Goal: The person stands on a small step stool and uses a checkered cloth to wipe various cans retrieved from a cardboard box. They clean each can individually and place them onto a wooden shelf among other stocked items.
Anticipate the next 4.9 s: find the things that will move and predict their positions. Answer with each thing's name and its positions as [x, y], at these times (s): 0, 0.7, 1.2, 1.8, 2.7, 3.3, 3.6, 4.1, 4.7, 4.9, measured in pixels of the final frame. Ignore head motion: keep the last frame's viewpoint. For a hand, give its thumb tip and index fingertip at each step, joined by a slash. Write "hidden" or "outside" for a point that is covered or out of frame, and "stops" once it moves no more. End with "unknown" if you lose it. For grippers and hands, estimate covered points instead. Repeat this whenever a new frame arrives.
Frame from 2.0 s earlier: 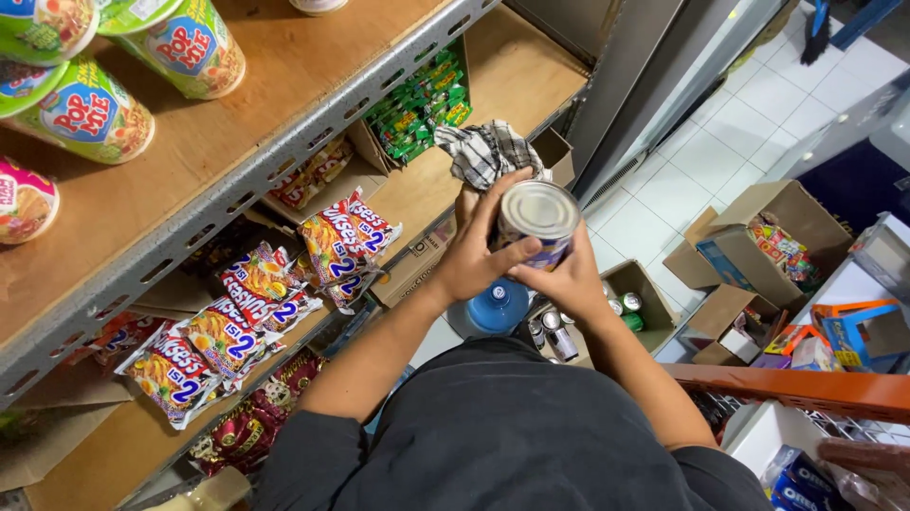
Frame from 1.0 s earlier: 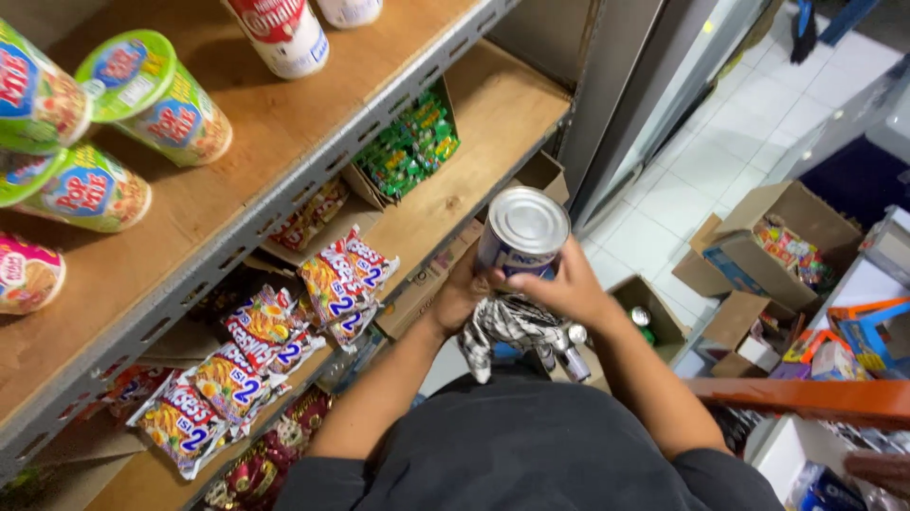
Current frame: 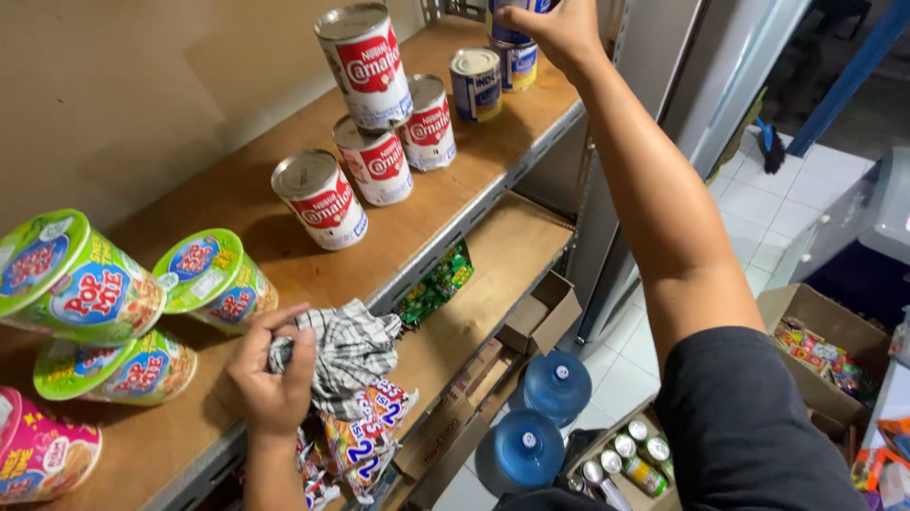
blue and yellow Indomilk can: [518, 17] [496, 19] hidden hidden hidden hidden hidden hidden hidden hidden
checkered cloth: [341, 355] [342, 346] [332, 335] [515, 433] [672, 425] [592, 432] [592, 420] [588, 400] [606, 377] [615, 381]
left hand: [309, 331]/[299, 309] [315, 327]/[305, 306] [303, 319]/[293, 303] [490, 398]/[483, 367] [449, 378]/[439, 335] [453, 376]/[451, 335] unknown
right hand: [506, 15]/outside [489, 25]/[493, 3] [554, 74]/[565, 86] [498, 457]/[503, 392] [665, 421]/[677, 436] [592, 447]/[597, 423] [592, 432]/[592, 423] [590, 417]/[596, 405] [619, 384]/[620, 384] [620, 393]/[623, 385]

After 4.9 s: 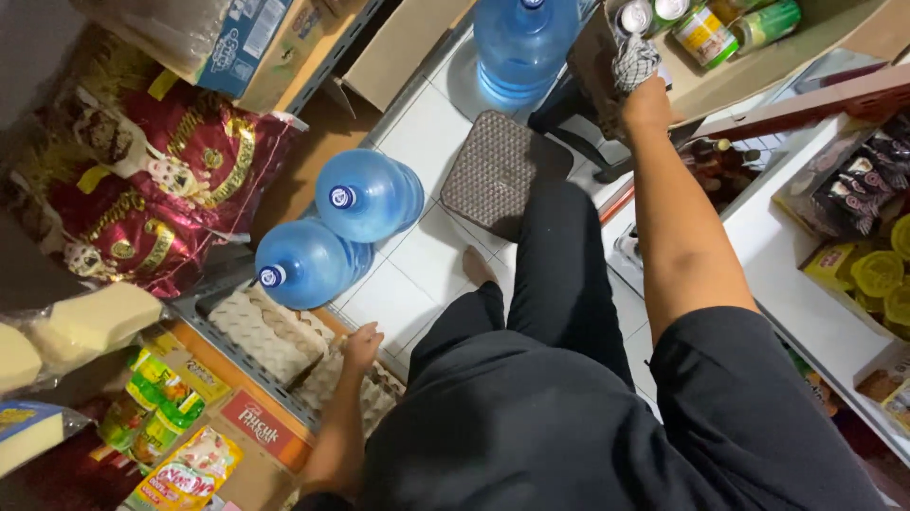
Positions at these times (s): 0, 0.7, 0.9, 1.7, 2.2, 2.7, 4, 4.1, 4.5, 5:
checkered cloth: [634, 62] [601, 62] [613, 59] [626, 66] [626, 69] [586, 94] [545, 70] [546, 71] outside outside
left hand: [383, 331]/[378, 318] [438, 325]/[433, 312] [436, 353]/[433, 343] [414, 377]/[407, 368] [418, 394]/[411, 384] [445, 382]/[439, 369] [434, 157]/[431, 128] [432, 152]/[429, 123] [398, 126]/[393, 97] [377, 132]/[370, 105]
right hand: [634, 86]/[646, 73] [610, 89]/[626, 59] [614, 78]/[631, 66] [609, 99]/[643, 80] [607, 106]/[640, 71] [620, 97]/[620, 76] [563, 74]/[557, 46] [563, 79]/[561, 47] outside outside

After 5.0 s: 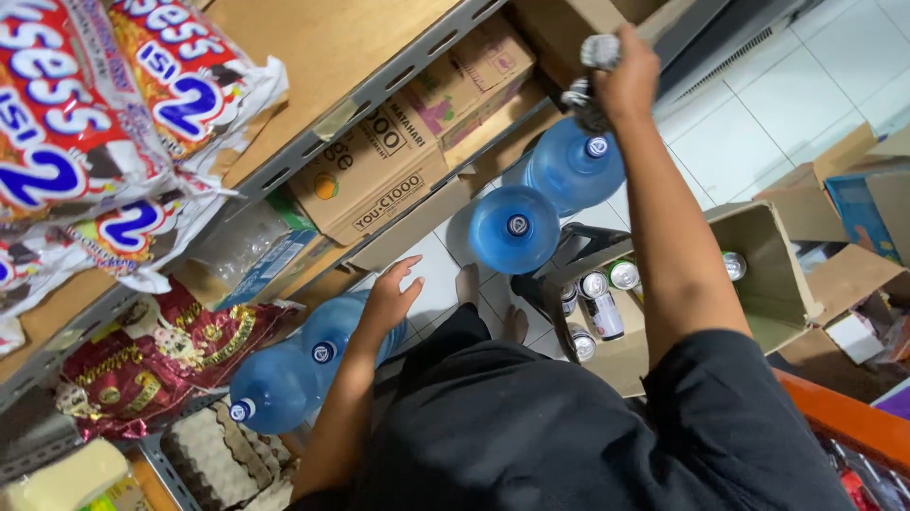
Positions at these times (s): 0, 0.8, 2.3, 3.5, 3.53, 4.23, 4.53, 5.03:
checkered cloth: [594, 64] [813, 310] [441, 292] hidden hidden [446, 100] [442, 88] [450, 83]
empty brown cardboard box: [597, 23] [616, 182] outside hidden hidden hidden hidden hidden
left hand: [421, 282]/[420, 257] [353, 281]/[351, 255] outside [311, 248]/[286, 210] [313, 248]/[284, 208] [413, 111]/[402, 65] [419, 140]/[421, 95] [394, 106]/[398, 94]
right hand: [607, 66]/[615, 40] [821, 306]/[814, 287] [421, 273]/[415, 263] [259, 167]/[251, 132] [268, 157]/[262, 123] [445, 128]/[445, 101] [420, 69]/[422, 51] [411, 33]/[422, 13]

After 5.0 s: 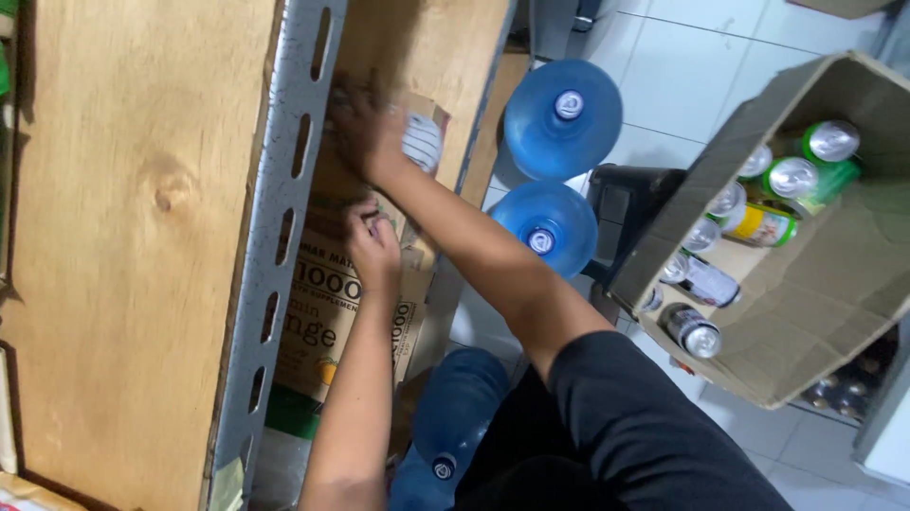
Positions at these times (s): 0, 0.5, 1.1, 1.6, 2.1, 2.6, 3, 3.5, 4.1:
checkered cloth: [415, 139] [430, 170] [414, 279] [433, 280] [431, 333] [414, 381] [423, 396] [434, 386] [443, 347]
left hand: [382, 214]/[377, 200] [371, 201]/[363, 181] [400, 307]/[354, 275] [395, 314]/[354, 279] [388, 325]/[337, 292] [360, 426]/[342, 407] [383, 431]/[369, 419] [390, 443]/[378, 416] [411, 442]/[385, 419]
right hand: [342, 126]/[336, 97] [427, 190]/[439, 149] [420, 285]/[416, 255] [431, 267]/[428, 245] [404, 354]/[401, 336] [417, 377]/[407, 375] [417, 383]/[406, 378] [411, 377]/[411, 364] [459, 352]/[450, 342]

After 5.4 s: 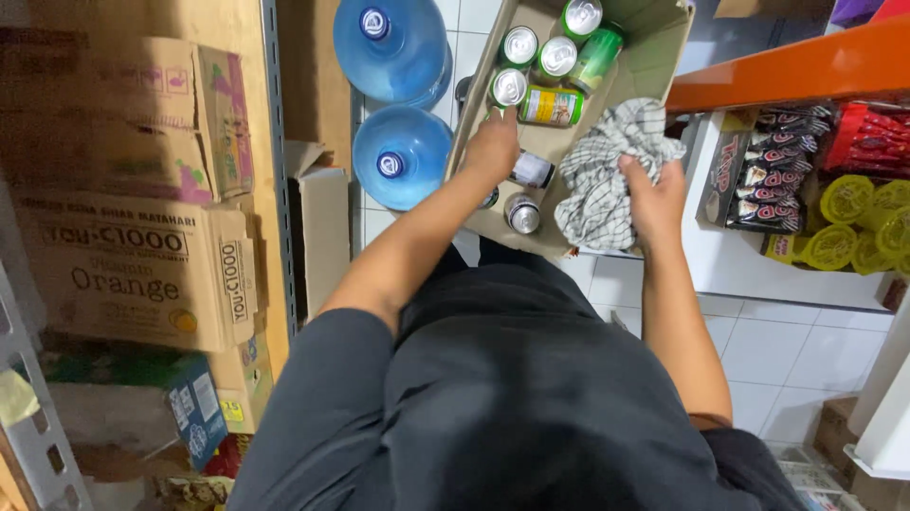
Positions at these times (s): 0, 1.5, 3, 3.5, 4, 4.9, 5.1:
checkered cloth: [614, 173] [477, 162] [392, 178] [401, 196] [447, 177] [497, 183] [602, 175]
yellow and green drink can: [496, 125] [405, 181] [286, 191] [157, 90] [92, 26] [73, 26] outside
left hand: [505, 136]/[513, 110] [449, 188]/[397, 137] [361, 185]/[349, 156] [285, 139]/[245, 89] [160, 59]/[113, 40] [144, 71]/[77, 45] [163, 46]/[92, 8]
right hand: [626, 161]/[634, 144] [450, 213]/[457, 176] [381, 215]/[388, 162] [391, 164]/[382, 173] [444, 153]/[436, 158] [507, 153]/[502, 151] [625, 131]/[634, 123]

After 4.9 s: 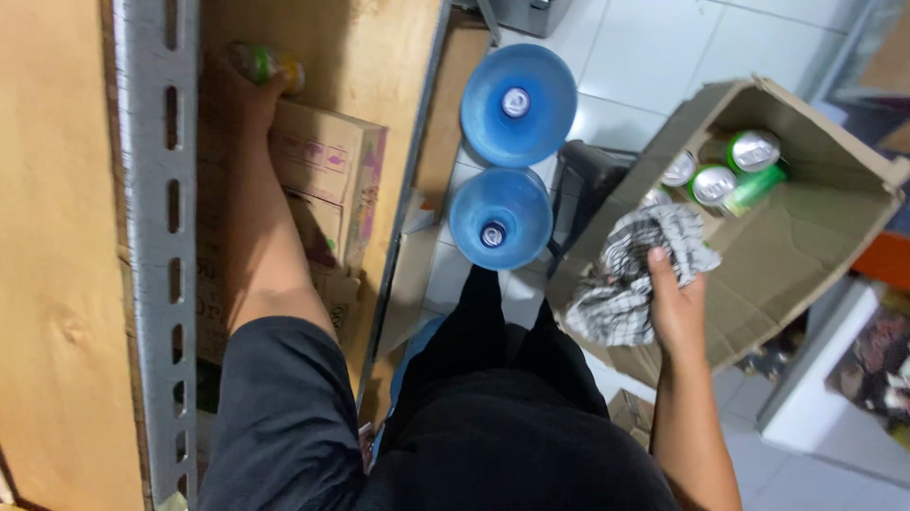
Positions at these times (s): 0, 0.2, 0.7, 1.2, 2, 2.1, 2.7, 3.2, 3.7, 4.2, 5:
checkered cloth: [637, 273] [762, 293] [740, 228] [754, 237] [839, 285] [736, 257] [753, 285] [787, 260] [745, 238] [709, 306] [695, 306]
yellow and green drink can: [267, 68] [403, 55] [403, 55] [403, 55] [403, 55] [403, 55] [403, 55] [403, 55] [403, 55] [403, 55] hidden
yellow and green drink can: [669, 259] [669, 259] [663, 171] [679, 191] [695, 231] [690, 240] [663, 298] [675, 314] [671, 335] [627, 253] [616, 269]
left hand: [279, 70]/[223, 38] [318, 66]/[263, 24] [546, 270]/[548, 244] [538, 293]/[540, 265] [688, 284]/[676, 216] [688, 274]/[672, 221] [690, 341]/[688, 253] [677, 328]/[699, 285] [674, 307]/[716, 309] [610, 241]/[654, 220] [604, 265]/[614, 247]
right hand: [659, 247]/[649, 239] [809, 260]/[816, 248] [684, 177]/[690, 153] [673, 218]/[697, 198] [788, 265]/[839, 214] [720, 264]/[777, 219] [730, 304]/[747, 271] [772, 264]/[773, 251] [757, 203]/[741, 202] [648, 339]/[685, 283] [697, 277]/[679, 243]

